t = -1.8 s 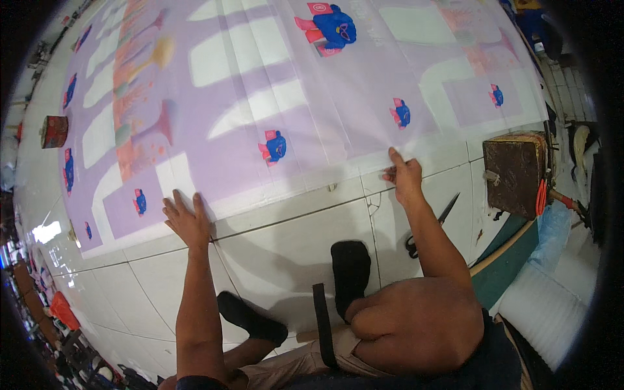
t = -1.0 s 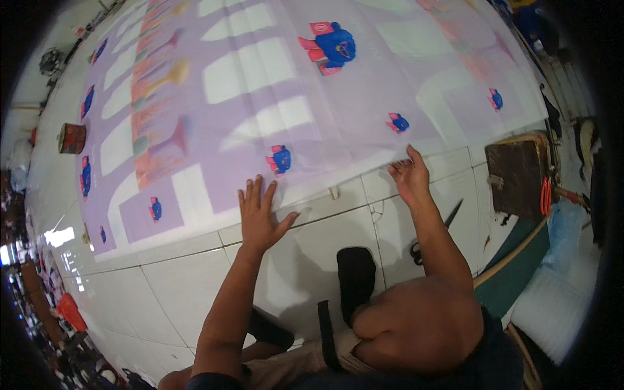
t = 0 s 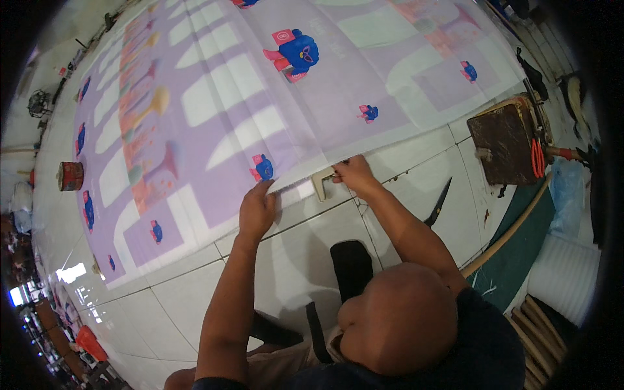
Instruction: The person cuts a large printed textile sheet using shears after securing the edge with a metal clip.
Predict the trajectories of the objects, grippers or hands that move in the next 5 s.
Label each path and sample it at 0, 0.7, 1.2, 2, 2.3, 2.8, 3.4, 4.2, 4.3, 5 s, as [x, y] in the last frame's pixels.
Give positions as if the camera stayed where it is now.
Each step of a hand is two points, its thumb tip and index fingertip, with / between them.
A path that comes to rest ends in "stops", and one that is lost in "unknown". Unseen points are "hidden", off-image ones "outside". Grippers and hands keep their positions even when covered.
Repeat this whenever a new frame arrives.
wide metal clip: [325, 180] [385, 229] stops
left hand: [271, 193]/[270, 180] [279, 204]/[279, 192] [276, 192]/[273, 189] [278, 199]/[278, 193] [279, 202]/[280, 196] [285, 206]/[282, 197] [286, 194]/[277, 170] [289, 201]/[282, 169] [288, 201]/[283, 169] [288, 195]/[285, 161]
right hand: [331, 163]/[333, 165] [352, 152]/[357, 165] [361, 139]/[368, 151] [366, 151]/[375, 162] [367, 151]/[377, 165] [367, 153]/[380, 162] [370, 159]/[384, 170] [297, 119]/[298, 95] [297, 118]/[300, 94] [381, 146]/[394, 128]

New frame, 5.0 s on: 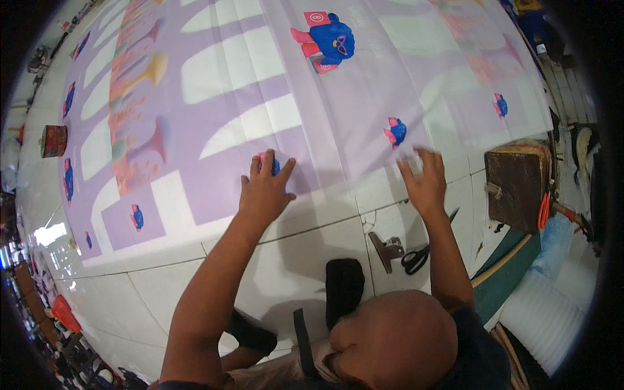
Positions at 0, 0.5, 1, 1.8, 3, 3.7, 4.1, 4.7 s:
wide metal clip: [386, 251] [376, 244] [293, 253] [279, 217] [265, 224] stops
large black shears: [429, 249] [429, 249] [429, 249] [429, 249] [427, 247] [356, 248] [351, 240] [335, 238]
left hand: [288, 198]/[291, 160] [274, 184]/[284, 156] [281, 182]/[288, 157] [274, 175]/[286, 158] [309, 210]/[308, 196] [303, 199]/[301, 198] [311, 205]/[311, 193] [312, 206]/[314, 202]
right hand: [400, 165]/[416, 148] [382, 244]/[386, 237] [302, 253]/[306, 256] [272, 222]/[271, 232] [406, 258]/[414, 255] [353, 271]/[353, 276] [343, 263]/[350, 271] [327, 264]/[336, 272]

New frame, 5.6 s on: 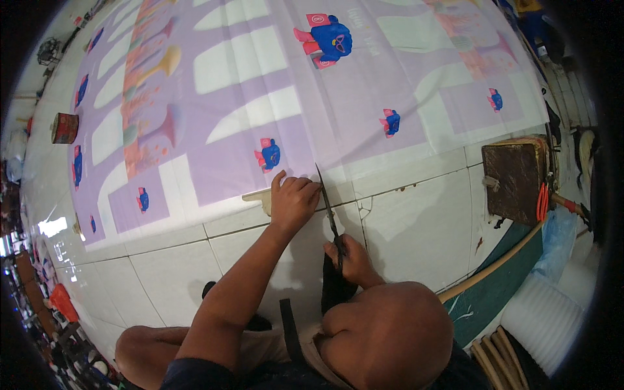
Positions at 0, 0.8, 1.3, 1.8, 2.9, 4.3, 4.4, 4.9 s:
large black shears: [330, 213] [326, 205] [324, 193] [328, 191] [316, 157] [289, 70] [285, 63] [276, 38]
left hand: [315, 192]/[317, 186] [315, 197]/[314, 183] [314, 207]/[314, 184] [324, 214]/[319, 181] [324, 216]/[318, 189] [329, 221]/[325, 190] stops
right hand: [324, 247]/[335, 252] [322, 232]/[333, 239] [319, 222]/[332, 231] [327, 214]/[338, 231] [311, 185]/[326, 198] [281, 91]/[301, 111] [278, 84]/[298, 103] [268, 53]/[287, 71]

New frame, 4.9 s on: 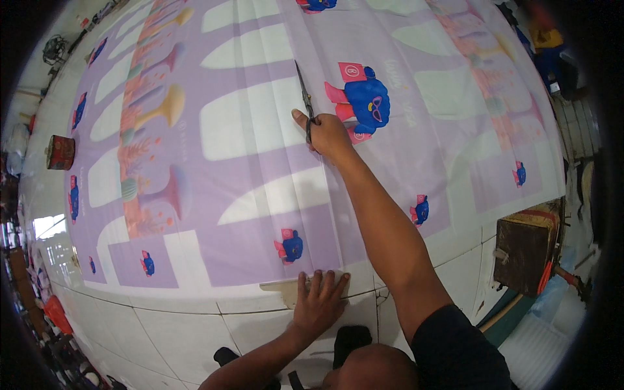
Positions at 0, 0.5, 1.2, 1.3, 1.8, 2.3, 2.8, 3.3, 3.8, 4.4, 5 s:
large black shears: [306, 99] [299, 74] [295, 69] [297, 70] [299, 83] [302, 87] [302, 81] [301, 79] [291, 47] [281, 20] [275, 4]
left hand: [344, 303]/[345, 276] [344, 303]/[344, 278] [308, 139]/[285, 109] [311, 142]/[286, 111] [316, 153]/[290, 124] [320, 163]/[295, 133] [321, 166]/[296, 136] unknown
right hand: [293, 113]/[314, 138] [284, 84]/[304, 107] [285, 81]/[300, 107] [284, 84]/[302, 109] [290, 101]/[307, 119] [294, 107]/[305, 117] [293, 100]/[304, 110] [293, 96]/[307, 107] [281, 59]/[297, 75] [272, 29]/[290, 45] [265, 11]/[282, 26]

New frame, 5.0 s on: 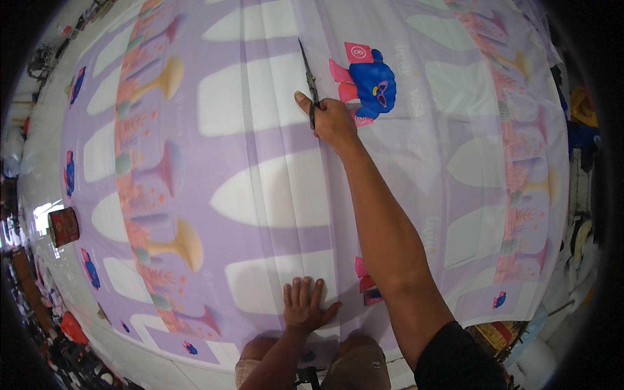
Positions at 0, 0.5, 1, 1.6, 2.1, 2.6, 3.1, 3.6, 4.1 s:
large black shears: [310, 81] [310, 77] [314, 87] [310, 73] [305, 61] [306, 44] [300, 27] [297, 14] [295, 9]
left hand: [337, 305]/[319, 282] [284, 121]/[269, 103] [291, 109]/[270, 92] [291, 115]/[271, 95] [293, 115]/[271, 96] [294, 116]/[272, 97] [293, 117]/[272, 99] stops
right hand: [295, 98]/[316, 122] [298, 96]/[317, 120] [303, 109]/[320, 130] [301, 93]/[316, 119] [296, 79]/[313, 100] [294, 61]/[313, 82] [291, 38]/[309, 63] [286, 25]/[306, 44] [283, 18]/[302, 35]

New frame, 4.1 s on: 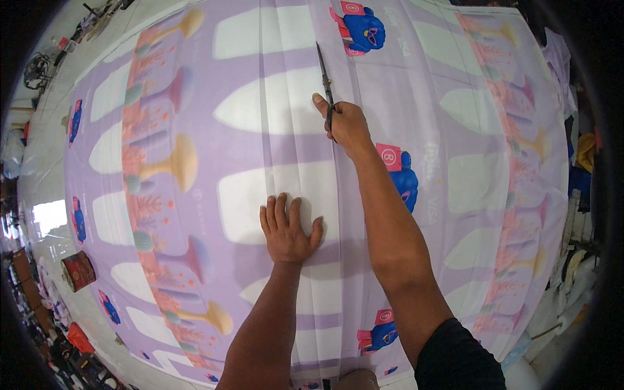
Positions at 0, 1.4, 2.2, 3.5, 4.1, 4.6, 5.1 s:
large black shears: [327, 85] [317, 28] [312, 13] outside [441, 308] [407, 299] [435, 331]
left hand: [317, 219]/[297, 199] [321, 225]/[299, 206] [321, 229]/[301, 211] [324, 228]/[306, 211] [330, 219]/[310, 197] [295, 206]/[274, 183] outside
right hand: [312, 98]/[331, 120] [301, 31]/[317, 52] [296, 14]/[311, 33] outside/[323, 5] [423, 315]/[435, 306] [392, 312]/[412, 307] [410, 343]/[421, 337]

